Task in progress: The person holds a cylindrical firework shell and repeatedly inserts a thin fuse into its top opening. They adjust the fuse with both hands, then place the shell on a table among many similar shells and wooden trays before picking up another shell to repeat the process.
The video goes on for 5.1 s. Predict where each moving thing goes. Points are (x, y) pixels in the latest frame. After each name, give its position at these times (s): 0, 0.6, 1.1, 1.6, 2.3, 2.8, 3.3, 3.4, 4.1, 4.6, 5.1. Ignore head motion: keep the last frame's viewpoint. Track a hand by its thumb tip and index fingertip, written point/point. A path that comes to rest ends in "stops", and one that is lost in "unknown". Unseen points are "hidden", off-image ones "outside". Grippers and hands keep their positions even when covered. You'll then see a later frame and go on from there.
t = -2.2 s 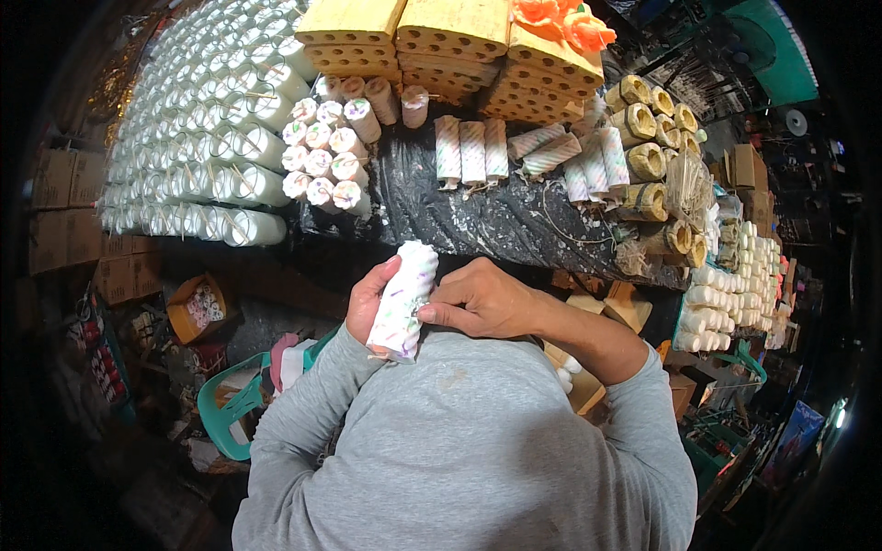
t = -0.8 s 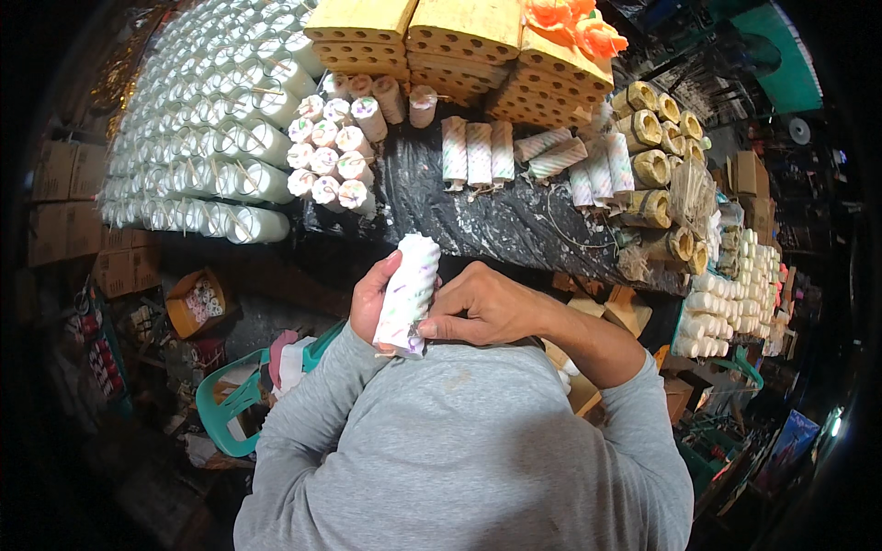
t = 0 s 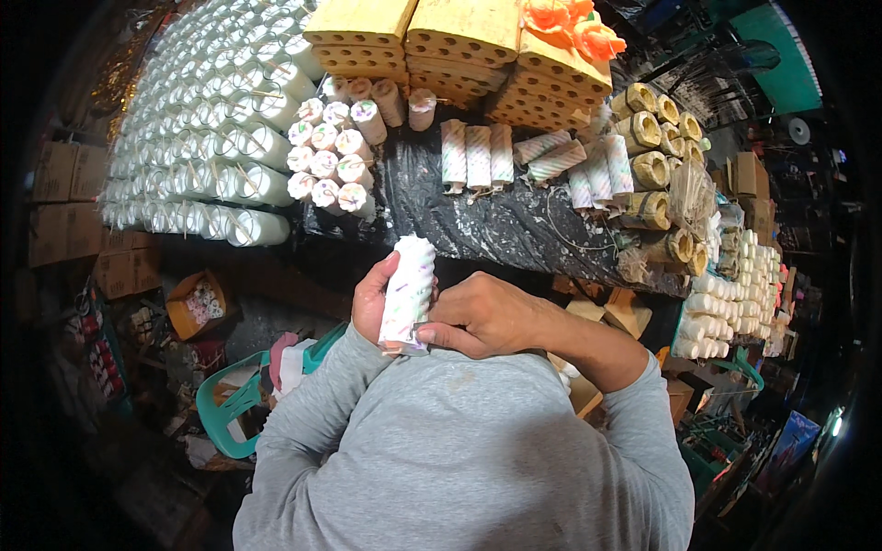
white spiral candle-like cylinder with purple and green spots: (408, 293) (398, 266) (388, 256) (393, 275) (398, 314) (400, 318) (397, 317) (395, 317) stops
small metal knife: (413, 339) (426, 315) (480, 285) (416, 294) (440, 253) (444, 267) (435, 263) (431, 263) (426, 273) (425, 283) (421, 279)
left hand: (387, 250)/(426, 260) (364, 229)/(408, 232) (403, 249)/(396, 214) (353, 213)/(414, 227) (387, 249)/(441, 278) (394, 254)/(445, 286) (395, 263)/(438, 291) (389, 261)/(438, 289) (386, 265)/(432, 290) (386, 264)/(428, 287) (382, 260)/(428, 284)
right hand: (424, 341)/(443, 333) (427, 327)/(447, 309) (477, 277)/(484, 277) (422, 295)/(436, 285) (452, 252)/(451, 244) (457, 268)/(460, 260) (448, 269)/(449, 269) (442, 268)/(441, 266) (438, 280)/(437, 266) (434, 289)/(439, 285) (430, 285)/(438, 275)

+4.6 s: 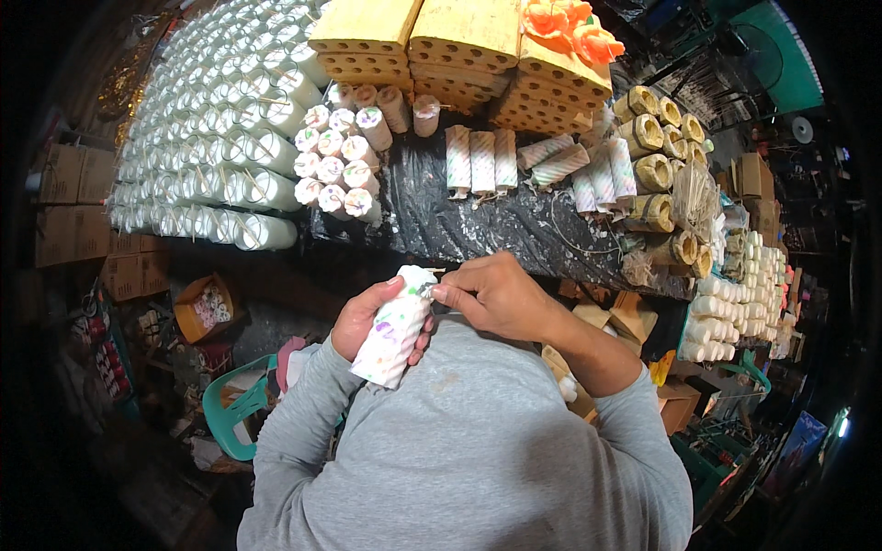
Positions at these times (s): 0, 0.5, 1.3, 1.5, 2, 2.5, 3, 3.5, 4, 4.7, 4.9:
small metal knife: (429, 291) (425, 286) (422, 293) (420, 298) (418, 315) (417, 314) (417, 328) (417, 324) (416, 322) (416, 332) (413, 328)
right hand: (438, 297)/(442, 292) (434, 293)/(441, 283) (432, 300)/(435, 298) (427, 305)/(434, 300) (428, 321)/(437, 321) (424, 323)/(430, 316) (426, 335)/(431, 331) (423, 331)/(425, 322) (422, 330)/(432, 323) (423, 336)/(426, 338) (421, 336)/(426, 334)

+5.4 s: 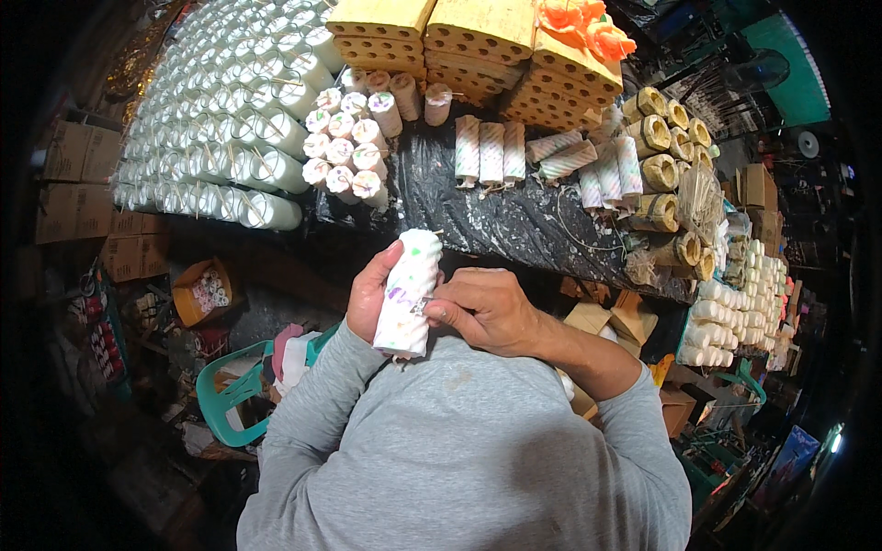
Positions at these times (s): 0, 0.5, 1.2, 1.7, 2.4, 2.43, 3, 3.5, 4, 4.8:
white spiral candle-like cylinder with purple and green spots: (408, 295) (408, 290) (412, 278) (411, 267) (403, 246) (403, 244) (400, 238) (417, 265) (425, 269) (407, 247)
small metal knife: (422, 304) (421, 309) (428, 311) (425, 318) (436, 284) (436, 283) (475, 278) (455, 244) (446, 249) (429, 254)
left hand: (390, 242)/(440, 254) (391, 237)/(436, 247) (398, 224)/(434, 240) (397, 218)/(432, 237) (378, 201)/(413, 214) (378, 201)/(413, 213) (415, 258)/(393, 209) (428, 270)/(415, 233) (434, 274)/(421, 234) (424, 247)/(404, 221)
right hand: (429, 311)/(430, 307) (427, 319)/(431, 310) (433, 314)/(436, 309) (432, 324)/(435, 317) (423, 306)/(439, 287) (423, 305)/(440, 286) (475, 287)/(484, 293) (467, 248)/(469, 250) (457, 255)/(462, 256) (435, 254)/(441, 266)

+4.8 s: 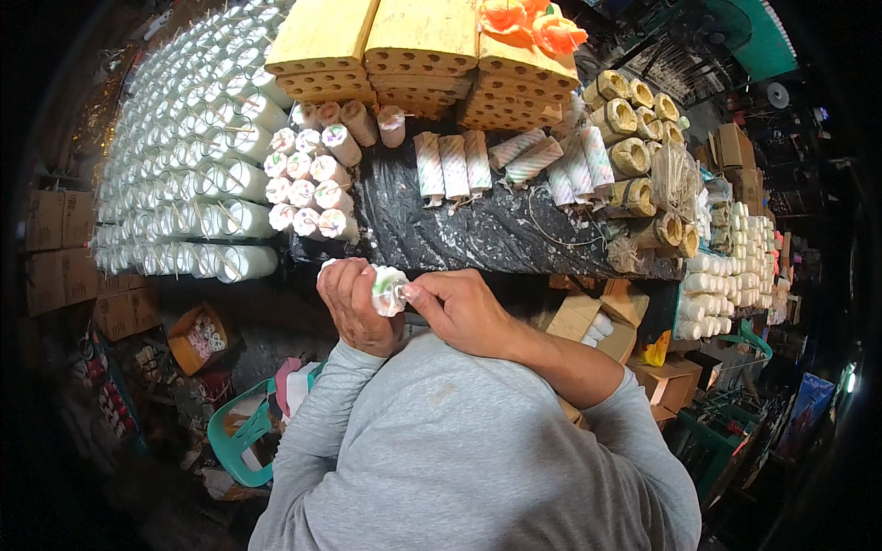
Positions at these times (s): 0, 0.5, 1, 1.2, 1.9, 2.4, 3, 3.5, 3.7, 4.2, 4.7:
white spiral candle-like cylinder with purple and green spots: (378, 288) (390, 291) (393, 297) (395, 307) (397, 302) (406, 317) (387, 300) (404, 315) (406, 319) (415, 324) (407, 316)
small metal knife: (401, 291) (413, 295) (414, 306) (413, 309) (438, 281) (446, 290) (478, 282) (424, 322) (427, 321) (430, 314) (429, 322)
left hand: (396, 283)/(370, 265) (404, 308)/(377, 263) (402, 312)/(380, 270) (407, 324)/(390, 277) (411, 322)/(397, 274) (428, 340)/(418, 291) (412, 317)/(390, 279) (414, 320)/(396, 288) (418, 325)/(403, 295) (429, 329)/(412, 293) (415, 314)/(403, 285)
right hand: (407, 291)/(415, 299) (434, 306)/(429, 287) (442, 321)/(425, 293) (443, 318)/(423, 290) (409, 304)/(409, 285) (420, 317)/(417, 307) (463, 252)/(452, 262) (430, 337)/(428, 303) (431, 332)/(430, 301) (438, 310)/(458, 314) (432, 319)/(453, 328)

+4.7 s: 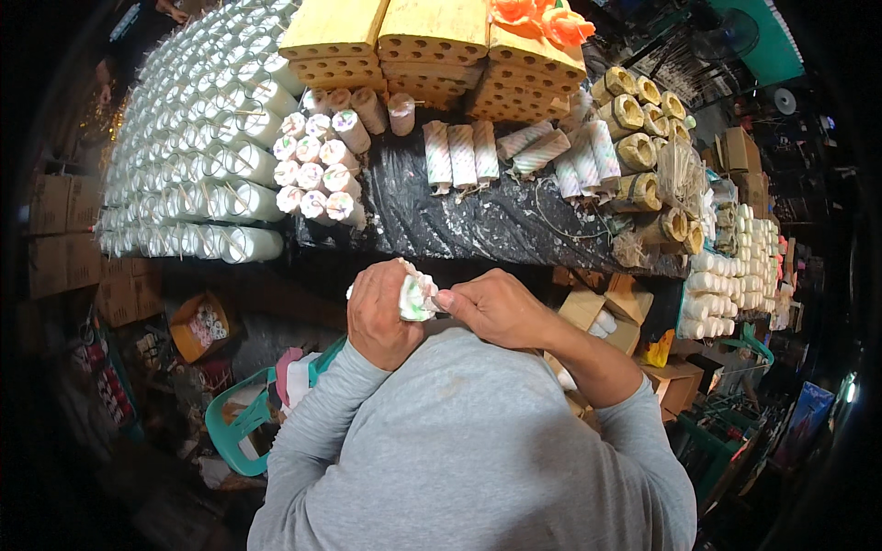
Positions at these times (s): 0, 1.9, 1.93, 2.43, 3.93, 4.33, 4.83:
white spiral candle-like cylinder with purple and green spots: (412, 296) (391, 304) (394, 306) (380, 267) (376, 127) stops
small metal knife: (434, 303) (438, 290) (438, 293) (414, 260) (512, 281) (519, 228) (485, 225)
white spiral candle-like cylinder with pastel streaks: (437, 154) (437, 154) (437, 154) (437, 154) (433, 153) (451, 210) (427, 226)
left hand: (420, 295)/(409, 264) (415, 315)/(401, 272) (410, 316)/(400, 279) (411, 282)/(390, 233) (441, 172)/(407, 164) (435, 232)/(438, 214) (425, 270)/(424, 227)
right hand: (438, 299)/(458, 311) (431, 295)/(426, 288) (436, 298)/(428, 291) (402, 283)/(403, 249) (504, 264)/(502, 265) (492, 212)/(498, 205) (456, 193)/(457, 206)

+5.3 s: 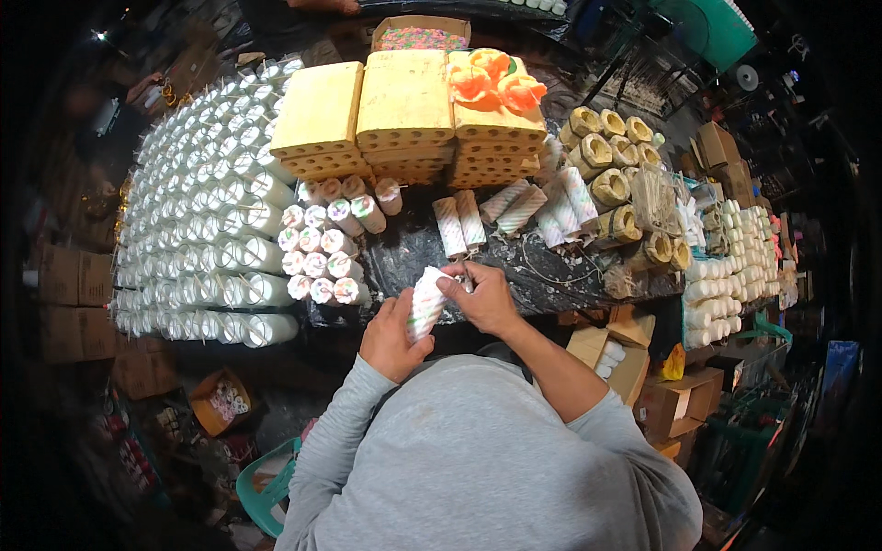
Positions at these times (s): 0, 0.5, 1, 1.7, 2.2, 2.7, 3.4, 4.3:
small metal knife: (467, 280) (485, 305) (488, 309) (456, 272) (464, 293) (456, 299) (452, 304) (449, 308)
white spiral candle-like cylinder with pastel streaks: (426, 304) (433, 308) (395, 266) (431, 337) (439, 349) (440, 347) (441, 341) (438, 339)
left hand: (429, 340)/(406, 290) (413, 342)/(412, 282) (362, 256)/(412, 252) (401, 304)/(450, 328) (408, 314)/(453, 335) (410, 314)/(456, 333) (409, 308)/(456, 329) (409, 307)/(454, 327)
right hand: (445, 274)/(447, 271) (453, 278)/(442, 279) (461, 264)/(453, 286) (465, 274)/(474, 272) (472, 300)/(481, 291) (464, 306)/(470, 293) (460, 310)/(463, 293) (453, 314)/(460, 288)

